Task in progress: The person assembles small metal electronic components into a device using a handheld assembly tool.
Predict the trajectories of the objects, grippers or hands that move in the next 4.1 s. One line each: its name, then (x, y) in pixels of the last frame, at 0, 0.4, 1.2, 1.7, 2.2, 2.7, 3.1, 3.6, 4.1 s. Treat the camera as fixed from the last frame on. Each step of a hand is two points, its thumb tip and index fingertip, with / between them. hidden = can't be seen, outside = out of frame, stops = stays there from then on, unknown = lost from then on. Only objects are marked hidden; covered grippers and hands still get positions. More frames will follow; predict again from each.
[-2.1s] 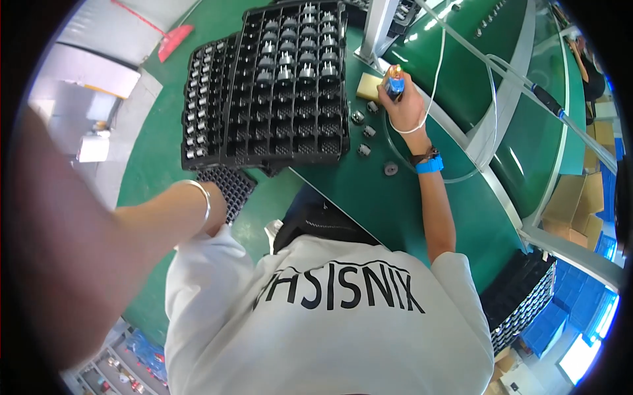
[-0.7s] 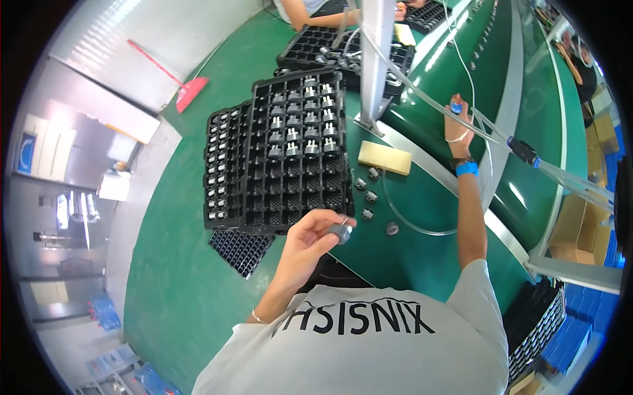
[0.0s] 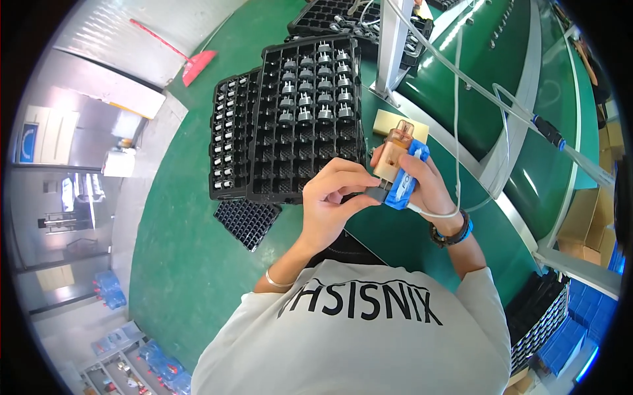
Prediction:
blue and amber handheld assembly tool: (404, 163) (426, 119) (408, 118) (473, 94) (409, 139) (406, 161) (416, 118) (407, 118) (409, 120)
grey plug with metal pins: (378, 192) (407, 126) (406, 130) (476, 75) (470, 90) (470, 90) hidden hidden hidden
grey plug with metal pins: (323, 47) (323, 47) (322, 46) (326, 110) (374, 167) (382, 187) (415, 130) (402, 129) (407, 134)
grey plug with metal pins: (345, 113) (345, 113) (345, 113) (345, 113) (345, 113) (345, 113) (343, 110) (344, 107) (347, 161)
left hand: (376, 206)/(373, 181) (340, 94)/(339, 78) (319, 43)/(319, 37) (316, 109)/(323, 100) (367, 174)/(370, 158) (378, 199)/(372, 168) (337, 118)/(338, 107) (338, 112)/(336, 104) (338, 163)/(340, 150)
right hand: (403, 153)/(380, 142) (422, 122)/(418, 111) (391, 133)/(410, 107) (464, 91)/(472, 86) (420, 121)/(397, 113) (405, 155)/(386, 142) (407, 123)/(416, 110) (390, 139)/(411, 105) (398, 126)/(409, 116)

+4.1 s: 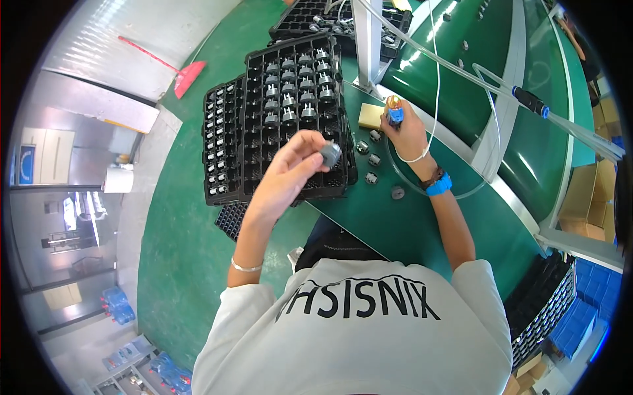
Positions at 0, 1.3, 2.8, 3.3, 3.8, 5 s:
blue and amber handheld assembly tool: (395, 111) (392, 110) (400, 108) (464, 78) (443, 93) (413, 111)
grey plug with metal pins: (330, 154) (374, 225) (379, 225) (417, 314) (455, 374) (395, 120)
left hand: (321, 157)/(323, 144) (366, 224)/(374, 214) (371, 228)/(378, 217) (414, 324)/(434, 311) (411, 348)/(435, 324) (326, 122)/(325, 104)
right hand: (384, 118)/(394, 107) (379, 115)/(392, 105) (388, 111)/(401, 103) (453, 75)/(465, 64) (430, 90)/(433, 83) (408, 114)/(405, 105)

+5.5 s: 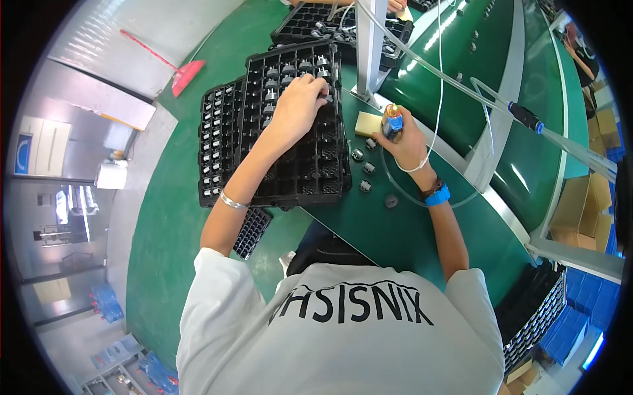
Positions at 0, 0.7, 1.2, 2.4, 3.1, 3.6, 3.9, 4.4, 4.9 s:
blue and amber handheld assembly tool: (393, 119) (456, 87) (390, 140) (396, 120) (392, 124) (398, 117) (457, 86) (427, 116) (391, 155)
grey plug with metal pins: (391, 132) (463, 74) (439, 85) hidden hidden hidden hidden hidden hidden
grey plug with metal pins: (324, 95) (335, 177) (357, 171) (394, 134) (392, 139) (398, 130) (459, 71) (456, 61) (456, 61)
grey plug with metal pins: (322, 74) (322, 74) (322, 74) (324, 82) (336, 158) (359, 210) (351, 212) (347, 170) (361, 176)
left hand: (323, 103)/(323, 93) (329, 179)/(333, 162) (356, 179)/(356, 161) (323, 86)/(325, 79) (325, 160)/(333, 147) (354, 219)/(357, 201) (343, 222)/(347, 201) (352, 186)/(348, 162) (363, 189)/(364, 169)
right hand: (379, 133)/(396, 109) (446, 86)/(456, 81) (398, 123)/(374, 115) (386, 128)/(395, 115) (384, 131)/(392, 118) (390, 120)/(400, 109) (448, 84)/(457, 80) (425, 108)/(420, 102) (388, 151)/(370, 141)

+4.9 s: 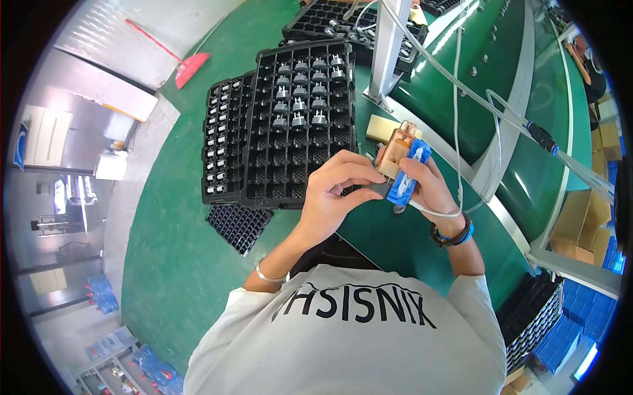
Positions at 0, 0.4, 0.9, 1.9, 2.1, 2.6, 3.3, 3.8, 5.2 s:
blue and amber handheld assembly tool: (405, 163) (417, 123) (405, 124) (425, 131) (404, 157) (419, 145) (403, 123) (403, 129) (431, 124)
grey plug with metal pins: (380, 187) (403, 133) (402, 136) (467, 98) (467, 98) (467, 98) hidden hidden hidden
grey plug with metal pins: (337, 73) (337, 73) (338, 68) (370, 171) (382, 180) (398, 157) (400, 135) (403, 142) (474, 76)
grey plug with metal pins: (336, 60) (336, 60) hidden hidden hidden hidden (337, 55) (342, 122) (373, 186)
left hand: (376, 197)/(379, 177) (336, 95)/(338, 83) (338, 72)/(337, 66) (364, 179)/(362, 162) (372, 187)/(374, 169) (376, 165)/(375, 140) (337, 58)/(336, 51) (336, 121)/(341, 109) (369, 198)/(367, 177)
right hand: (403, 159)/(384, 147) (409, 126)/(414, 114) (388, 139)/(407, 113) (429, 114)/(419, 107) (407, 140)/(381, 141) (416, 138)/(406, 129) (387, 136)/(406, 113) (390, 133)/(402, 121) (431, 111)/(423, 108)

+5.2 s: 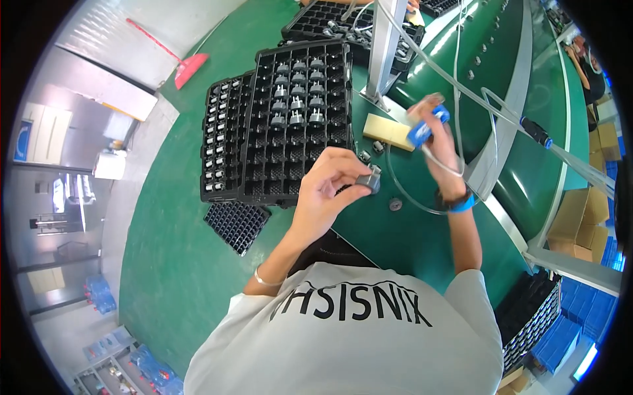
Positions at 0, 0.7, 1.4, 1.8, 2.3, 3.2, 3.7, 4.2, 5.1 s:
blue and amber handheld assembly tool: (427, 121) (404, 168) (403, 123) (403, 123) (464, 93) (394, 161) (394, 166) (406, 124) (459, 97)
grey plug with metal pins: (370, 181) (378, 194) (397, 133) (398, 133) (467, 80) hidden hidden hidden hidden
grey plug with metal pins: (278, 119) (278, 119) (276, 115) (295, 141) (311, 170) (359, 183) (358, 187) (404, 138) hidden
grey plug with metal pins: (296, 118) (296, 118) (296, 118) (296, 118) (296, 118) (296, 118) (296, 118) (298, 116) (306, 171)
left hand: (366, 192)/(364, 171) (371, 199)/(368, 176) (273, 119)/(274, 109) (283, 144)/(286, 132) (305, 179)/(303, 158) (360, 197)/(362, 177) (362, 194)/(359, 173) (298, 121)/(299, 111) (303, 176)/(302, 154)
right hand: (427, 108)/(419, 105) (400, 165)/(378, 149) (388, 139)/(408, 112) (387, 132)/(405, 110) (457, 89)/(465, 87) (397, 147)/(372, 146) (398, 154)/(376, 147) (393, 130)/(404, 115) (448, 93)/(456, 89)

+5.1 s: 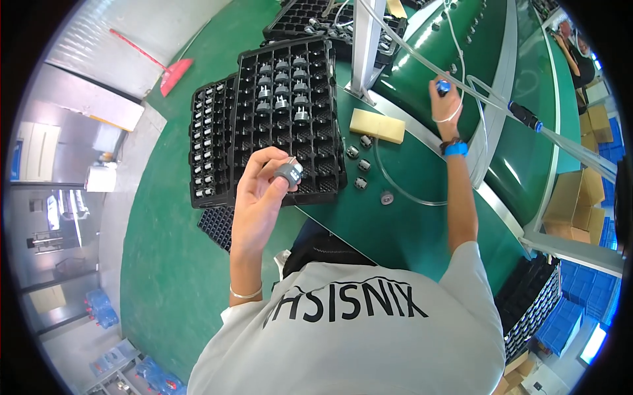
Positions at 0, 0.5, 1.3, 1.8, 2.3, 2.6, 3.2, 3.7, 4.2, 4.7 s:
blue and amber handheld assembly tool: (443, 86) (422, 100) (400, 116) (388, 116) (423, 92) (446, 82) (372, 154) (399, 119) (387, 114) (387, 115)
grey plug with metal pins: (290, 173) (322, 179) (379, 123) (382, 127) (398, 114) (409, 105) (436, 82) (436, 82) hidden hidden
grey plug with metal pins: (301, 116) (301, 116) (300, 114) (300, 113) (296, 167) (307, 177) (350, 182) (379, 126) (381, 124) (385, 127)
grey plug with metal pins: (263, 106) (263, 106) (263, 106) (263, 106) (263, 106) (263, 106) (263, 106) (263, 106) (260, 105) (268, 140)
left hand: (287, 178)/(285, 156) (322, 188)/(319, 167) (315, 136)/(312, 115) (300, 119)/(299, 110) (291, 169)/(296, 152) (302, 181)/(304, 162) (346, 192)/(345, 172) (312, 144)/(308, 124) (261, 108)/(261, 101) (259, 140)/(263, 130)
right hand: (431, 83)/(440, 78) (415, 94)/(416, 86) (393, 122)/(392, 110) (373, 128)/(391, 102) (411, 88)/(420, 82) (438, 78)/(447, 70) (375, 137)/(350, 138) (391, 123)/(388, 113) (373, 130)/(390, 101) (372, 126)/(387, 104)

